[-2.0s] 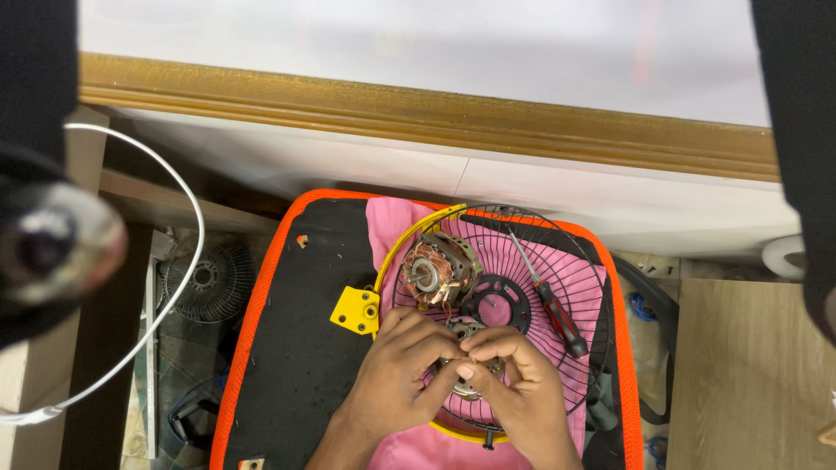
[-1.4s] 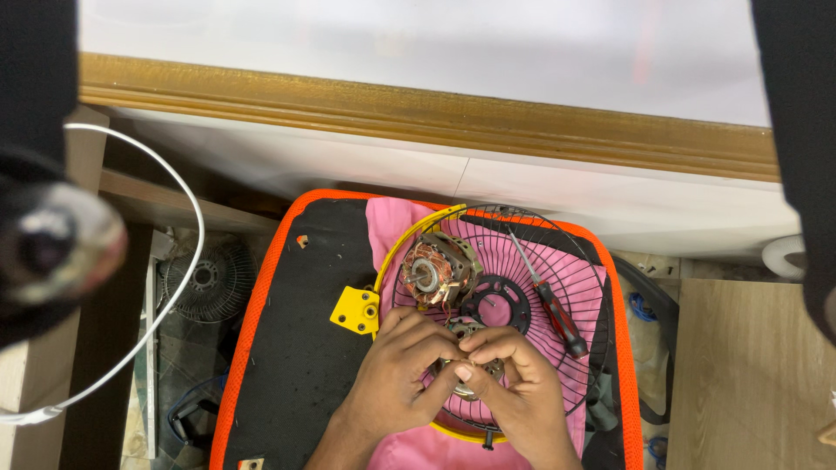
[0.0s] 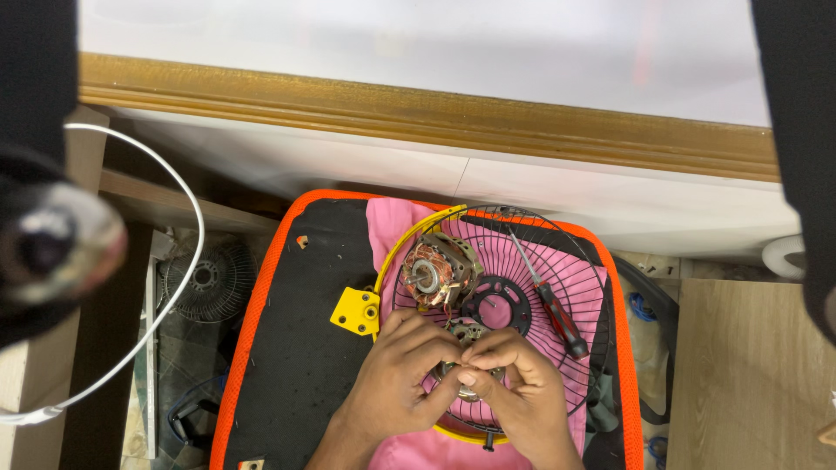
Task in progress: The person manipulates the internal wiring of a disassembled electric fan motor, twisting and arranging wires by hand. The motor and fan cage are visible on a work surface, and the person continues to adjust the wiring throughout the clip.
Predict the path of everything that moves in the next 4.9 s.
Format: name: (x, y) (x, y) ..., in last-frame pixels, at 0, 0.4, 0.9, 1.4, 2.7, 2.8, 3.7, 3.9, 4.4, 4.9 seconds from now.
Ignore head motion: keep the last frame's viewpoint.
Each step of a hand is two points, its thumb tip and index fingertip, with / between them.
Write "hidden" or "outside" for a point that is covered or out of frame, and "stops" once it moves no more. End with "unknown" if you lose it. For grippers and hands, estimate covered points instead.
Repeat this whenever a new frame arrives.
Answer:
left hand: (462, 375)/(456, 363) (460, 374)/(454, 364) (460, 372)/(456, 362) (460, 372)/(458, 360) (467, 364)/(468, 352) (469, 366)/(470, 356) (459, 361)/(455, 351) stops
right hand: (464, 379)/(476, 366) (464, 377)/(475, 368) (463, 374)/(476, 365) (464, 371)/(477, 357) (477, 361)/(491, 349) (479, 361)/(492, 350) (465, 363)/(469, 347) (463, 363)/(462, 343) (479, 360)/(476, 346) (483, 355)/(477, 344)

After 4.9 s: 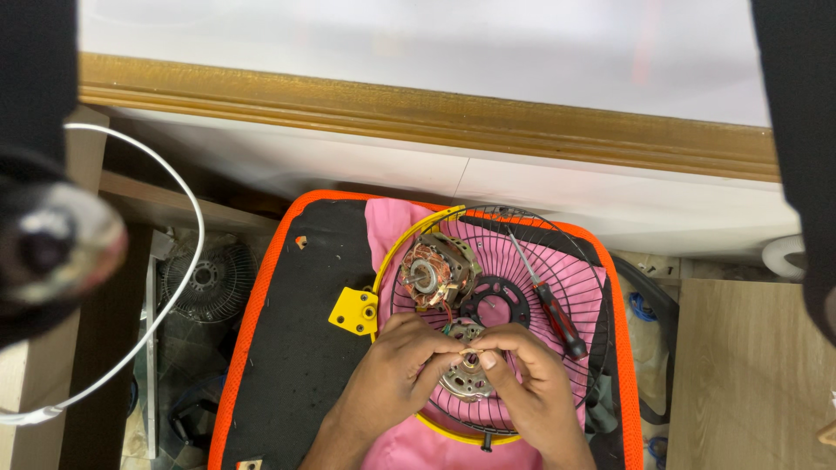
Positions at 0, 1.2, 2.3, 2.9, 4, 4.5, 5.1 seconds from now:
cream wire sleeve: (469, 350) (462, 348) hidden (454, 354) (449, 355) (463, 360) (456, 360)
motor lead wires with green tip: (452, 326) hidden hidden (467, 339) stops
right hand: (484, 355)/(477, 344) (473, 365)/(467, 342) (452, 366)/(458, 361) (468, 373)/(470, 366) (471, 366)/(476, 358) (473, 366)/(478, 359) (475, 367)/(481, 362)

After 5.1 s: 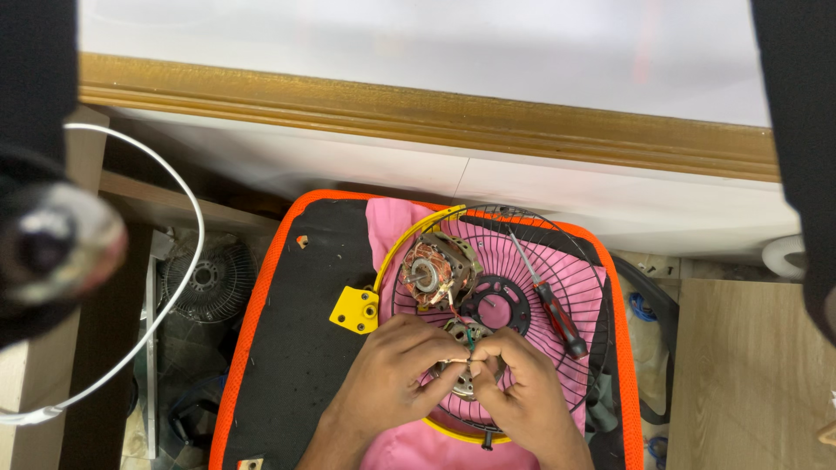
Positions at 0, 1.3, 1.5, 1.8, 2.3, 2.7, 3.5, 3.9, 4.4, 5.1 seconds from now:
left hand: (460, 369)/(459, 355) (462, 371)/(461, 355) (453, 373)/(451, 340) (450, 371)/(448, 353) (456, 371)/(455, 356) (462, 373)/(454, 365) (465, 381)/(469, 375) (468, 385)/(471, 381) (465, 382)/(469, 384) (467, 389)/(467, 384)

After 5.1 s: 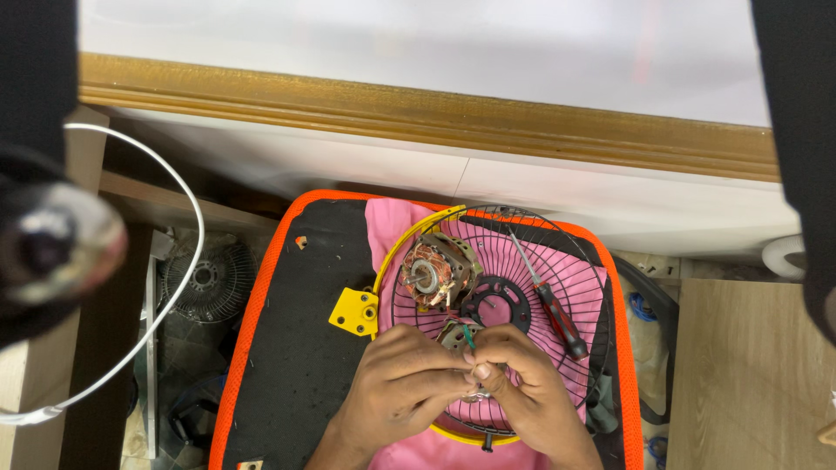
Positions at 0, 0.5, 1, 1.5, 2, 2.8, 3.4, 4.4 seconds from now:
left hand: (467, 389)/(467, 385) (468, 379)/(471, 384) (471, 378)/(468, 367) (463, 371)/(465, 353) (462, 374)/(467, 362) (456, 372)/(456, 352) (457, 372)/(459, 356) (454, 371)/(452, 351)

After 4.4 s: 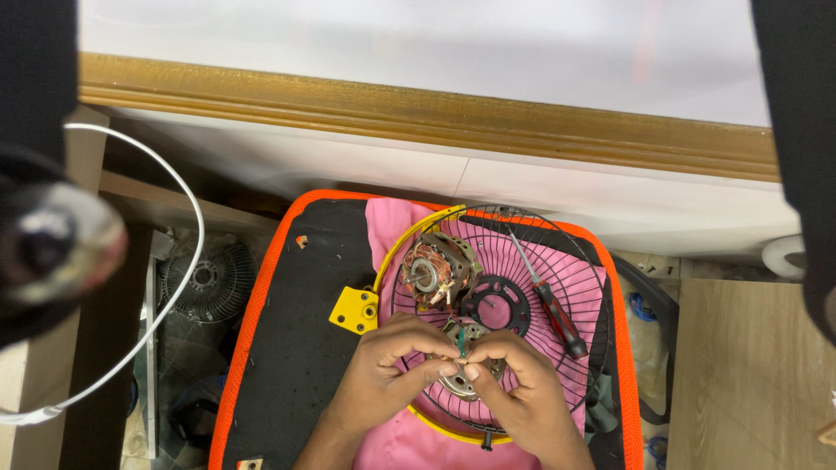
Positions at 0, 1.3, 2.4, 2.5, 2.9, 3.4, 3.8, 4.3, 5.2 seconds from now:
cream wire sleeve: (461, 360) hidden (479, 355) (475, 355) (474, 355) (473, 354) hidden hidden (450, 336)
motor lead wires with green tip: (461, 339) (461, 334) (460, 333) (458, 333) (456, 331) (457, 330) (447, 337) (451, 369) (476, 332)
left hand: (453, 371)/(451, 351) (473, 374)/(462, 360) (469, 366)/(466, 352) (468, 367)/(463, 355) (465, 370)/(459, 357) (471, 367)/(464, 355) (441, 356)/(439, 348) (440, 364)/(442, 353) (450, 343)/(446, 326)
right hand: (470, 370)/(472, 361) (466, 369)/(468, 355) (494, 351)/(493, 344) (487, 352)/(487, 349) (491, 351)/(489, 346) (480, 353)/(483, 350) (448, 375)/(444, 352) (442, 382)/(443, 347) (486, 340)/(478, 324)

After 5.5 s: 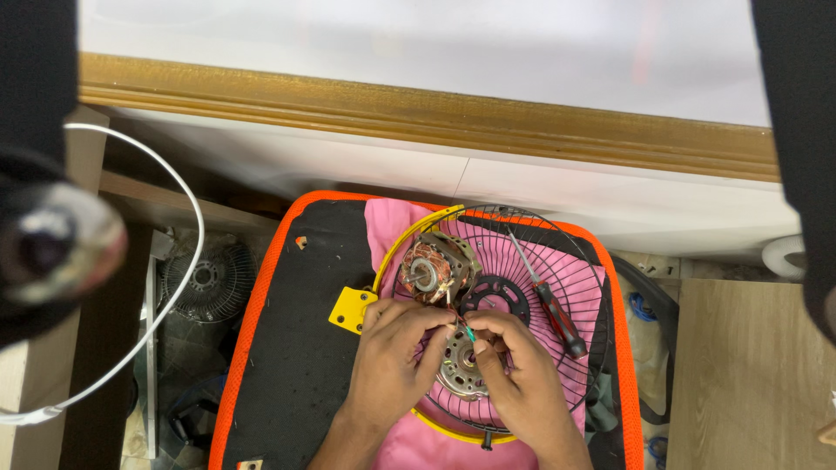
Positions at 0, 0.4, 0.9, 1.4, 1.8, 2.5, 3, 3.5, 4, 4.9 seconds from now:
fan motor with copper windings: (438, 270) (438, 270) (438, 270) (438, 270) (438, 270) (438, 270) (438, 270) (448, 274) (459, 290) (462, 292)
cream wire sleeve: (452, 325) (454, 311) (460, 317) (453, 312) (446, 313) (426, 299) (419, 297) (413, 300) hidden hidden
motor lead wires with green tip: (470, 333) (463, 327) (461, 340) (456, 340) (477, 328) (474, 335) (468, 330) (473, 320) (500, 322) (513, 318)
left hand: (450, 333)/(448, 317) (446, 319)/(446, 305) (447, 324)/(451, 309) (445, 321)/(445, 309) (441, 319)/(439, 311) (425, 308)/(421, 292) (416, 305)/(416, 291) (412, 306)/(410, 296) (424, 315)/(424, 302) (427, 313)/(427, 302)
right hand: (476, 344)/(472, 323) (464, 341)/(461, 314) (464, 352)/(466, 331) (459, 356)/(462, 340) (484, 341)/(477, 327) (492, 337)/(494, 315) (462, 344)/(471, 315) (489, 339)/(484, 331) (529, 332)/(510, 327) (546, 324)/(522, 319)

